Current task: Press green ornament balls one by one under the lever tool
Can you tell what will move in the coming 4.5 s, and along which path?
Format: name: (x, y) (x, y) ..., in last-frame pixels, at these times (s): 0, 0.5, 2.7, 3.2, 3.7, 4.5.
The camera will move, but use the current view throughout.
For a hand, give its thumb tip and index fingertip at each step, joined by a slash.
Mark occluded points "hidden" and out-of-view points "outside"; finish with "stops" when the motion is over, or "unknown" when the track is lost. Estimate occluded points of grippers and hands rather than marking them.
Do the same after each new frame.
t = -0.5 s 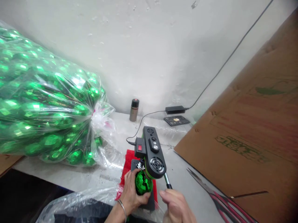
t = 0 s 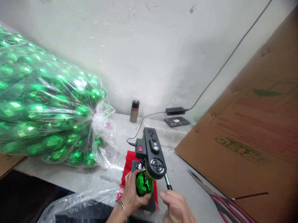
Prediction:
green faceted ornament ball: hidden hidden hidden (95, 138) (101, 145) (139, 182)
black-handled metal press lever: hidden (174, 194) hidden hidden (175, 195) (181, 200)

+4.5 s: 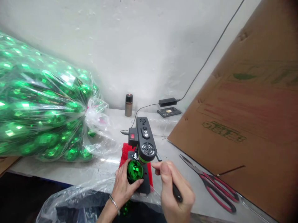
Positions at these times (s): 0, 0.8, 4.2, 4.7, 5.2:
green faceted ornament ball: hidden hidden hidden (95, 134) (106, 153)
left hand: (139, 179)/(130, 160) (143, 181)/(137, 161) (100, 137)/(101, 137) (104, 124)/(101, 124) (100, 147)/(102, 145)

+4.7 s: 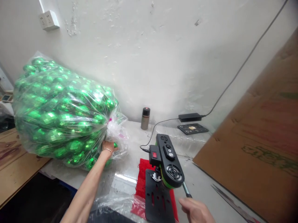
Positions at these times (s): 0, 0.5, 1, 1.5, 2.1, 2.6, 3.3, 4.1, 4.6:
green faceted ornament ball: (112, 146) (123, 168) (152, 190) (157, 197) (159, 198) stops
black-handled metal press lever: hidden hidden (202, 211) (202, 215) (201, 216) (197, 213) (196, 211) (195, 211) (190, 218)
left hand: (122, 136)/(118, 135) (118, 160)/(119, 158) (155, 196)/(144, 180) (160, 207)/(150, 183) (166, 211)/(156, 181) stops

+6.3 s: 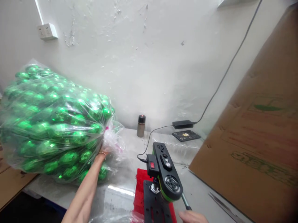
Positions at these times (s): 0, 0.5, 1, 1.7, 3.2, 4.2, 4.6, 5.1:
green faceted ornament ball: hidden (117, 155) (123, 198) (133, 212) (147, 192) (139, 200) (152, 208) (150, 209)

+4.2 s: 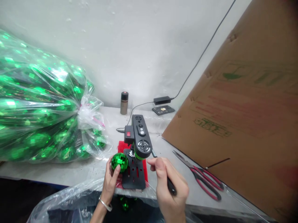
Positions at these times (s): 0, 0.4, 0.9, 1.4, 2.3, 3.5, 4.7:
green faceted ornament ball: (119, 164) (130, 167) (129, 168) (125, 164) (135, 169) stops
left hand: (118, 163)/(114, 157) (133, 173)/(125, 157) (132, 172)/(124, 157) (126, 167)/(120, 157) (138, 177)/(131, 159) stops
right hand: (156, 162)/(147, 167) (157, 163)/(149, 168) (157, 165)/(148, 169) (158, 165)/(149, 170) (156, 167)/(148, 170) (155, 173)/(146, 172) (157, 173)/(146, 174)

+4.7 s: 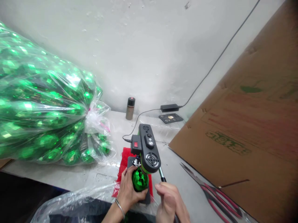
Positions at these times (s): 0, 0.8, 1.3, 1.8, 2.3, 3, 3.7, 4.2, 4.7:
green faceted ornament ball: (105, 149) (105, 149) (105, 149) (105, 149) (106, 147) (105, 156) (137, 178) (140, 179) (140, 179)
black-handled metal press lever: (167, 192) (166, 193) (171, 188) (167, 189) (167, 190) (169, 192) (173, 189) (171, 188) (170, 193)
left hand: (141, 188)/(137, 168) (142, 187)/(137, 167) (142, 187)/(136, 166) (129, 186)/(126, 173) (111, 150)/(108, 139) (106, 156)/(101, 146) (138, 187)/(133, 165) (144, 189)/(137, 165) (144, 190)/(137, 166)
right hand: (166, 191)/(154, 189) (166, 194)/(153, 191) (166, 181)/(155, 183) (162, 184)/(154, 188) (162, 186)/(153, 190) (165, 186)/(155, 188) (168, 179)/(157, 184) (167, 182)/(158, 186) (167, 187)/(155, 189)

